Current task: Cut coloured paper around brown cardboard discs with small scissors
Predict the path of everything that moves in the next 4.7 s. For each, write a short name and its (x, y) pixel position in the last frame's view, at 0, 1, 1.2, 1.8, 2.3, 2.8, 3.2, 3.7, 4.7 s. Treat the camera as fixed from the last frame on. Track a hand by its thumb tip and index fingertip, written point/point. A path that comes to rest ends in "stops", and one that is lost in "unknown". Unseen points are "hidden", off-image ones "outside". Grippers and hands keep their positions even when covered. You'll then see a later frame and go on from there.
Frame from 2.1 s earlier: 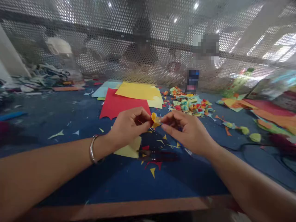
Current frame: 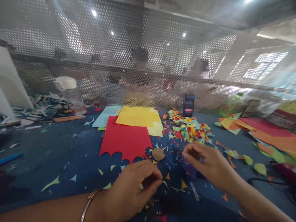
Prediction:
small dark scissors: hidden hidden hidden (160, 205) (165, 210) (167, 211) (167, 209) (179, 192) (179, 175)
larger brown cardboard disc: (158, 154) (158, 154) (158, 154) (158, 154) (158, 154) (158, 154) (160, 152) (162, 153) (165, 180)
left hand: (157, 180)/(159, 185) (161, 180)/(161, 185) (159, 181)/(159, 187) (144, 166)/(143, 159) (138, 159)/(141, 155) (147, 177)/(147, 167) (159, 159)/(156, 150) (161, 152)/(157, 152) (115, 135)/(110, 125)
right hand: (183, 153)/(187, 160) (168, 181)/(164, 188) (168, 183)/(165, 192) (163, 212)/(162, 205) (168, 210)/(171, 213) outside/(168, 212) outside/(169, 209) (173, 195)/(176, 198) (171, 176)/(173, 179)

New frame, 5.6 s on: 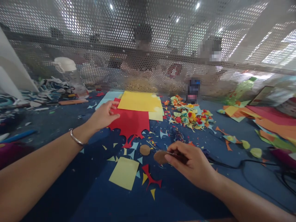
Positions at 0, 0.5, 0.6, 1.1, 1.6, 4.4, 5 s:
small dark scissors: (176, 156) (175, 155) (175, 154) (175, 149) (175, 149) (185, 137) (180, 140)
larger brown cardboard disc: (161, 157) (161, 157) (161, 155) (162, 152) (162, 152) (168, 140) (167, 143)
bright yellow paper sheet: (139, 101) (140, 101) (150, 105) (152, 106) (152, 106) hidden (152, 128)
left hand: (121, 116)/(119, 104) (127, 105)/(120, 94) (125, 99)/(118, 91) (149, 118)/(138, 100) (148, 118)/(145, 114) unknown
right hand: (166, 155)/(167, 156) (166, 155)/(168, 156) (167, 153)/(168, 155) (167, 150)/(169, 152) (167, 149)/(169, 153) (175, 137)/(181, 145) (171, 140)/(176, 146)

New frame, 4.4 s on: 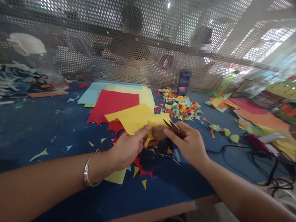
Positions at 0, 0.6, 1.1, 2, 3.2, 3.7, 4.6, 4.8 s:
small dark scissors: (175, 129) (171, 131) (169, 132) (173, 126) (174, 127) (175, 128) (162, 128) (161, 129)
larger brown cardboard disc: (159, 132) (158, 136) (156, 136) (154, 128) (154, 130) (155, 130) (143, 114) (143, 112)
bright yellow paper sheet: hidden (142, 120) (140, 120) (137, 120) (138, 120) (138, 120) (134, 112) (135, 110)
right hand: (165, 129)/(171, 136) (162, 132)/(167, 138) (161, 134)/(165, 138) (160, 131)/(168, 138) (160, 132)/(168, 140) (159, 132)/(165, 137) (161, 129)/(159, 138) (160, 131)/(159, 140)

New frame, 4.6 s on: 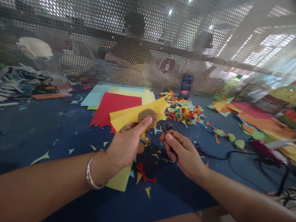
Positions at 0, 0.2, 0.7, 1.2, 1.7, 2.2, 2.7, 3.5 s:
larger brown cardboard disc: (148, 118) (147, 115) (155, 128) (156, 129) (156, 127) (156, 128) (154, 125) (155, 127)
bright yellow paper sheet: (139, 115) (139, 114) (144, 121) (147, 122) (148, 121) (148, 121) (148, 117) (150, 116)
left hand: (155, 117)/(152, 119) (153, 114)/(152, 117) (161, 127)/(161, 127) (161, 129)/(162, 129) (161, 128)/(162, 133) (163, 128)/(162, 137) (161, 125)/(157, 129) (161, 129)/(156, 131)
right hand: (165, 133)/(163, 143) (164, 135)/(163, 144) (168, 133)/(168, 146) (170, 134)/(173, 147) stops

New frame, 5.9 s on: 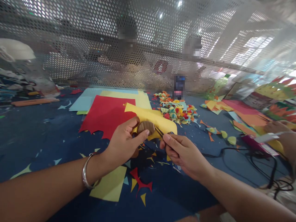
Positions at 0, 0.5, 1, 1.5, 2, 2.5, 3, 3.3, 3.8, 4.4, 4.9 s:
small dark scissors: (160, 133) (162, 136) (162, 137) (163, 140) (164, 139) (163, 139) (164, 139) (165, 139) (165, 142) (165, 144) (166, 144)
larger brown cardboard disc: (146, 129) (151, 137) (151, 138) (151, 139) (151, 139) (153, 141) (152, 142) (153, 144) (152, 146) stops
bright yellow paper sheet: (150, 118) (151, 120) (150, 114) (150, 120) (153, 122) (151, 121) (150, 122) (149, 122) (145, 126) stops
left hand: (150, 132)/(149, 129) (159, 141)/(152, 132) (160, 141)/(153, 138) (158, 142)/(155, 140) (158, 143)/(157, 138) (159, 145)/(160, 144) (159, 147)/(162, 143) (159, 148)/(160, 149) (156, 153)/(157, 150) (156, 150)/(156, 150) (156, 152)/(160, 150)
right hand: (163, 134)/(162, 148) (163, 135)/(164, 150) (162, 136)/(167, 151) (163, 139)/(169, 152) (163, 139)/(171, 152) (164, 141)/(170, 153) (164, 142)/(173, 154) (165, 143)/(172, 153) (166, 144)/(173, 154) (167, 146)/(174, 155) (166, 148)/(173, 156)

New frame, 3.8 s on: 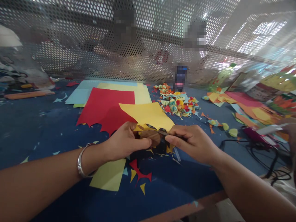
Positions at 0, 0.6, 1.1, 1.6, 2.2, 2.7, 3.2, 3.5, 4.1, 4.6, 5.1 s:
small dark scissors: (164, 134) (164, 136) (165, 136) (165, 135) (165, 135) (157, 144) (155, 143) (149, 137) (148, 131) (150, 136) (151, 137)
larger brown cardboard disc: (150, 138) (152, 138) (152, 139) (152, 139) (153, 140) (144, 153) (136, 154) (136, 151) (137, 140) (134, 139) (137, 144)
left hand: (155, 145)/(156, 142) (154, 142)/(155, 142) (154, 144)/(159, 142) (155, 145)/(160, 141) (157, 146)/(158, 144) (150, 159)/(152, 151) (141, 162)/(140, 158) (141, 158)/(135, 145) (143, 140)/(142, 137) (140, 139)/(140, 135) (145, 146)/(145, 140)
right hand: (165, 136)/(172, 146) (166, 138)/(173, 147) (166, 140)/(173, 148) (166, 141)/(174, 148) (166, 139)/(174, 148) (157, 148)/(169, 154) (154, 151)/(166, 153) (148, 147)/(158, 147) (147, 141)/(153, 145) (151, 141)/(158, 152) (152, 143)/(160, 154)

